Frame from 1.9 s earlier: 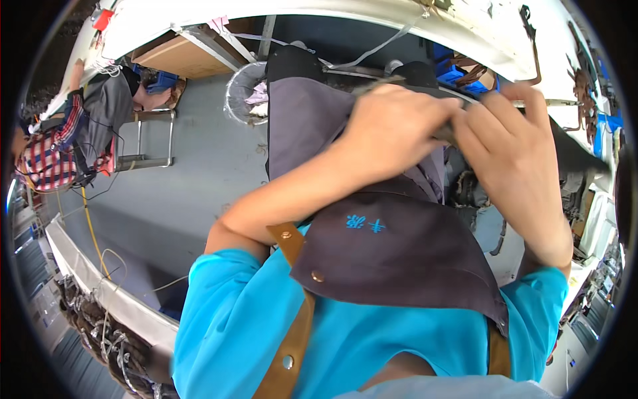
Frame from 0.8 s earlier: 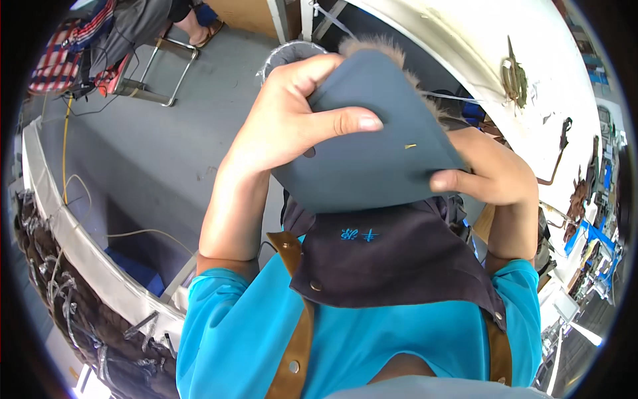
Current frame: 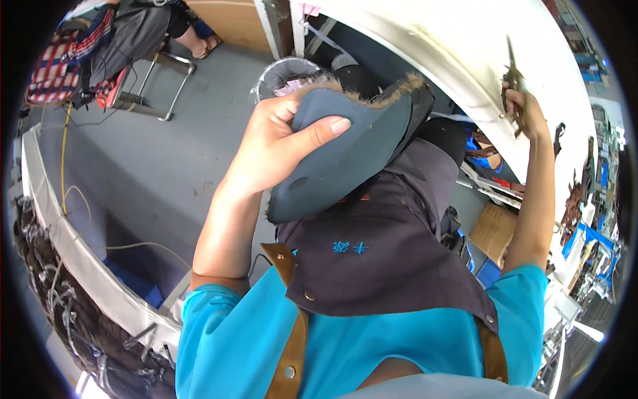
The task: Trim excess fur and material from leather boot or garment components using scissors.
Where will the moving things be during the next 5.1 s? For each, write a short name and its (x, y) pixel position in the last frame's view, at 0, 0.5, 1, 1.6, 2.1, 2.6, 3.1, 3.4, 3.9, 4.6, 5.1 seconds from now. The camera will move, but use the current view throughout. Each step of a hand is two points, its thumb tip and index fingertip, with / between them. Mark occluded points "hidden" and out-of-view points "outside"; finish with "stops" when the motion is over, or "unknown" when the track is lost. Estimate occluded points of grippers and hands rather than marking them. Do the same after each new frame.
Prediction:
grey fur-lined boot panel: (349, 152) (330, 157) (347, 195) (338, 206) (334, 205) (338, 202) (339, 200) (342, 201) (347, 205) stops
scissors with cloth-wrapped handles: (514, 85) (392, 85) (406, 158) (430, 139) (396, 125) (397, 123) (393, 118) (389, 121) (390, 124) (388, 127) (394, 131)
left hand: (343, 126)/(343, 111) (319, 132)/(317, 110) (338, 168)/(332, 148) (326, 185)/(329, 168) (334, 181)/(331, 166) (340, 175)/(332, 155) (341, 173)/(332, 151) (345, 175)/(335, 151) (348, 179)/(338, 150) (352, 183)/(345, 155) (358, 183)/(355, 155)
right hand: (509, 91)/(504, 92) (378, 136)/(382, 93) (386, 190)/(390, 172) (420, 167)/(398, 158) (371, 185)/(361, 145) (367, 181)/(358, 138) (365, 177)/(357, 134) (368, 179)/(359, 137) (370, 182)/(362, 141) (372, 191)/(358, 135) (383, 173)/(369, 151)

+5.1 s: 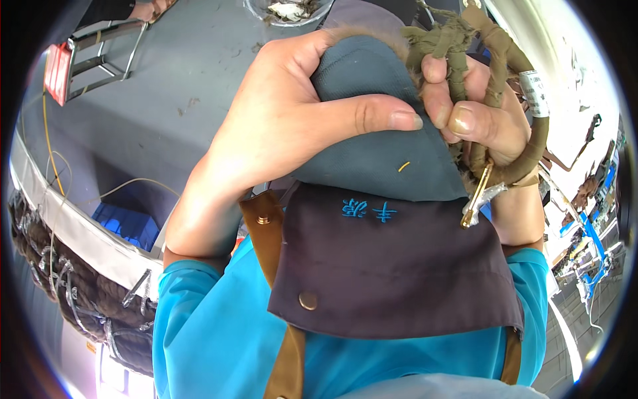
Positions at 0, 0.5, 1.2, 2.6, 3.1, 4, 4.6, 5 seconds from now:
grey fur-lined boot panel: (379, 148) (383, 152) (378, 153) (373, 142) (385, 141) (378, 139) (386, 139) (390, 134)
scissors with cloth-wrapped handles: (471, 48) (479, 55) (479, 51) (460, 113) (457, 115) (448, 117) (448, 117) (458, 122)
left hand: (403, 120)/(398, 69) (406, 123)/(398, 77) (394, 121)/(393, 78) (364, 113)/(363, 61) (371, 104)/(368, 55) (364, 95)/(365, 71) (381, 95)/(384, 71) (371, 89)/(377, 69)
right hand: (458, 117)/(417, 67) (462, 131)/(423, 77) (461, 120)/(426, 72) (452, 213)/(447, 82) (459, 148)/(478, 126) (448, 148)/(457, 127) (437, 151)/(442, 125) (446, 152)/(448, 120)

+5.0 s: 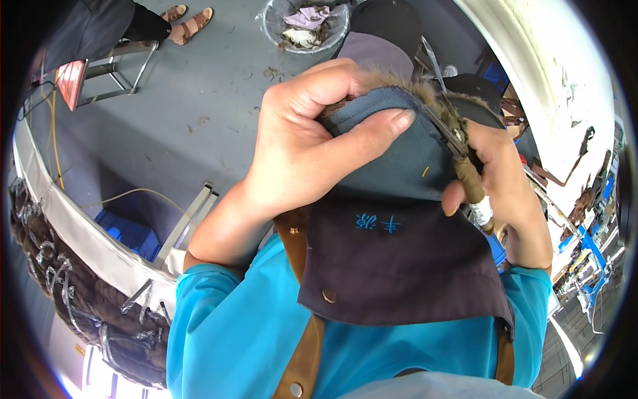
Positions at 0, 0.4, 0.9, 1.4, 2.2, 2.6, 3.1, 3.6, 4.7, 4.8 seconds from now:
grey fur-lined boot panel: (404, 155) (422, 159) (420, 159) (416, 161) (416, 181) (421, 186) (413, 188) (414, 187) (415, 175) (416, 173)
scissors with cloth-wrapped handles: (457, 146) (477, 141) (481, 141) (486, 143) (486, 151) (479, 154) (477, 156) (475, 153) (506, 117) (513, 99)
left hand: (390, 119)/(395, 103) (409, 120)/(423, 106) (415, 121)/(415, 103) (410, 124)/(418, 94) (408, 156)/(387, 132) (404, 163)/(383, 136) (390, 162)/(366, 134) (399, 166)/(365, 131) (395, 155)/(392, 137) (399, 157)/(402, 132)
right hand: (446, 171)/(448, 144) (461, 183)/(471, 152) (466, 171)/(479, 149) (469, 181)/(483, 156) (492, 180)/(500, 160) (489, 181)/(498, 150) (496, 176)/(490, 146) (497, 179)/(498, 151) (482, 177)/(481, 124) (494, 157)/(466, 85)

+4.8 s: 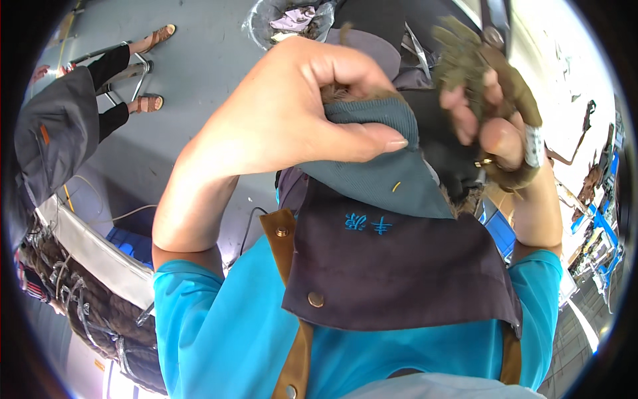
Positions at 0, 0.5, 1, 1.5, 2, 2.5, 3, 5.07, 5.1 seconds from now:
grey fur-lined boot panel: (399, 165) (392, 154) (405, 164) (405, 175) (399, 177) (401, 184) (403, 164) (362, 117) (366, 121)
scissors with cloth-wrapped handles: (495, 70) (466, 60) (474, 136) (466, 138) (474, 141) (476, 144) (491, 99) (466, 71) (466, 73)
left hand: (379, 149)/(379, 122) (384, 124)/(378, 89) (382, 132)/(384, 111) (386, 140)/(388, 121) (382, 145)/(385, 125) (382, 156)/(382, 133) (392, 140)/(387, 110) (406, 154)/(400, 139) (408, 156)/(402, 141)
right hand: (480, 136)/(445, 63) (418, 118)/(404, 63) (472, 193)/(480, 148) (488, 162)/(496, 140) (484, 168)/(489, 141) (503, 165)/(496, 132) (475, 171)/(482, 124) (430, 134)/(430, 41) (430, 136)/(428, 43)

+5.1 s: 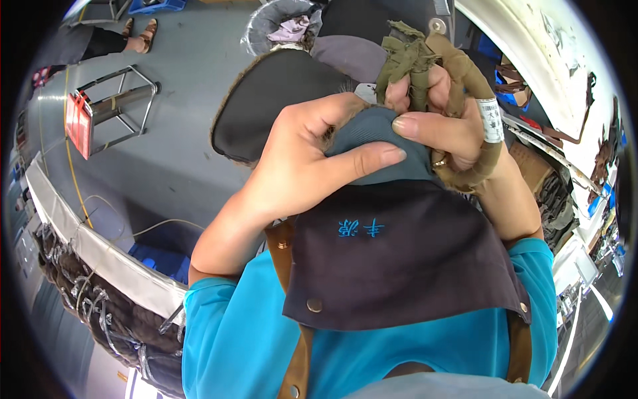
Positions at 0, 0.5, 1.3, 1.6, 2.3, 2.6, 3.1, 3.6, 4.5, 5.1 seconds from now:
grey fur-lined boot panel: (347, 122) (360, 124) (390, 119) (394, 116) (390, 118) (387, 121) (386, 122) (390, 134) (386, 149) (380, 135)
scissors with cloth-wrapped handles: (439, 62) (489, 148) (473, 158) (470, 160) (462, 167) (460, 168) (458, 173) (466, 177) (467, 187) (464, 194)
left hand: (390, 150)/(384, 137) (384, 150)/(387, 129) (404, 159)/(409, 128) (408, 160)/(411, 133) (408, 166)/(412, 145) (406, 171)/(407, 154) (400, 180)/(397, 165) (402, 206)/(389, 189) (393, 202)/(381, 201) (393, 201)/(391, 180)
right hand: (410, 129)/(400, 40) (478, 197)/(492, 129) (474, 206)/(488, 147) (473, 191)/(487, 158) (469, 185)/(482, 169) (468, 190)/(482, 171) (467, 195)/(482, 178) (486, 189)/(493, 170) (482, 208)/(484, 182) (469, 219)/(483, 201)

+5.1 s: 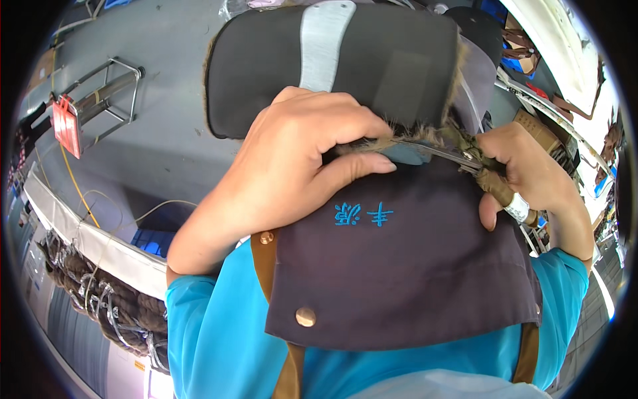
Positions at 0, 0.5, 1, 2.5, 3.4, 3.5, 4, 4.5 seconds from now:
grey fur-lined boot panel: (359, 88) (351, 69) (357, 106) (360, 95) (362, 98) (361, 97) (358, 105) (359, 106)
scissors with cloth-wrapped handles: (471, 163) (476, 142) (487, 145) (492, 135) (492, 126) (490, 128) stops
left hand: (380, 172)/(377, 145) (359, 115)/(359, 99) (415, 150)/(415, 96) (417, 139)/(422, 101) (412, 139)/(425, 102) (411, 141)/(424, 103) (408, 151)/(420, 119) (409, 147)/(410, 125)
right hand: (476, 193)/(493, 173) (480, 179)/(488, 165) (478, 205)/(493, 171) (502, 157)/(513, 141) (498, 152)/(507, 129) (496, 161)/(502, 132) (496, 169)/(501, 129) (490, 176)/(495, 118)

